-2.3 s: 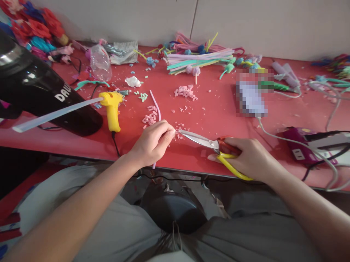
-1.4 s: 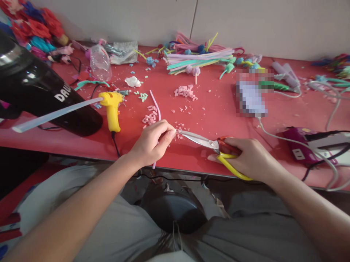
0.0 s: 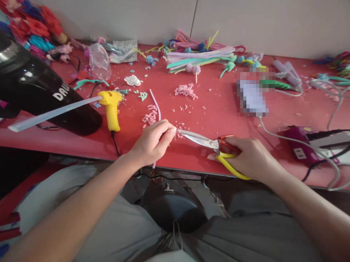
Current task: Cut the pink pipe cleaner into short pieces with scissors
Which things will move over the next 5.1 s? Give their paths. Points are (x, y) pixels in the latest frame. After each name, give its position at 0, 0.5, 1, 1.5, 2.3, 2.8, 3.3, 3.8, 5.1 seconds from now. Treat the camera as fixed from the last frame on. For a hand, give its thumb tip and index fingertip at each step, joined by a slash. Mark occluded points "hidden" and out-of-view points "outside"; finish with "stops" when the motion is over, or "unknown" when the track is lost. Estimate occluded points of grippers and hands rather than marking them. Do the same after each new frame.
short pink pipe cleaner piece: (177, 130) (176, 130) (177, 130) (176, 129) (177, 129) (177, 129) (176, 130) (177, 129) (171, 123)
left hand: (174, 130)/(170, 140) (174, 129)/(169, 140) (174, 130)/(169, 141) (174, 129)/(168, 140) (174, 129)/(166, 141) (175, 130)/(168, 141) (174, 129)/(168, 141) (174, 130)/(168, 141) (165, 122)/(165, 130)

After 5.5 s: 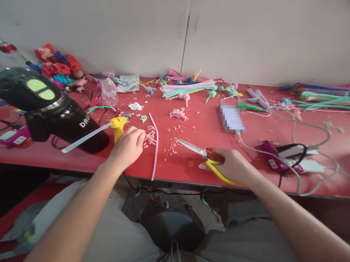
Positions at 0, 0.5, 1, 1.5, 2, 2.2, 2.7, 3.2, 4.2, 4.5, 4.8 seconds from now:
yellow and red handled scissors: (205, 153) (207, 144) (212, 138) (210, 133) (191, 135) (193, 135) (195, 134) (199, 133) (208, 147) (205, 154) (204, 154)
short pink pipe cleaner piece: hidden hidden (171, 112) (177, 120) (178, 144) (182, 146) (184, 147) (185, 149) (172, 143) stops
left hand: (143, 135)/(146, 137) (163, 122)/(164, 122) (169, 115)/(169, 114) (175, 119)/(173, 122) (177, 145)/(177, 148) (179, 147)/(179, 149) (183, 147)/(181, 148) (182, 150)/(182, 150) (171, 143)/(170, 145) stops
right hand: (201, 166)/(220, 164) (213, 154)/(223, 155) (214, 148)/(225, 150) (202, 143)/(215, 145) (178, 148)/(190, 145) (180, 149)/(193, 145) (183, 151)/(193, 145) (186, 149)/(194, 147) (205, 160)/(217, 155) (202, 165)/(213, 160) (202, 163)/(214, 161)

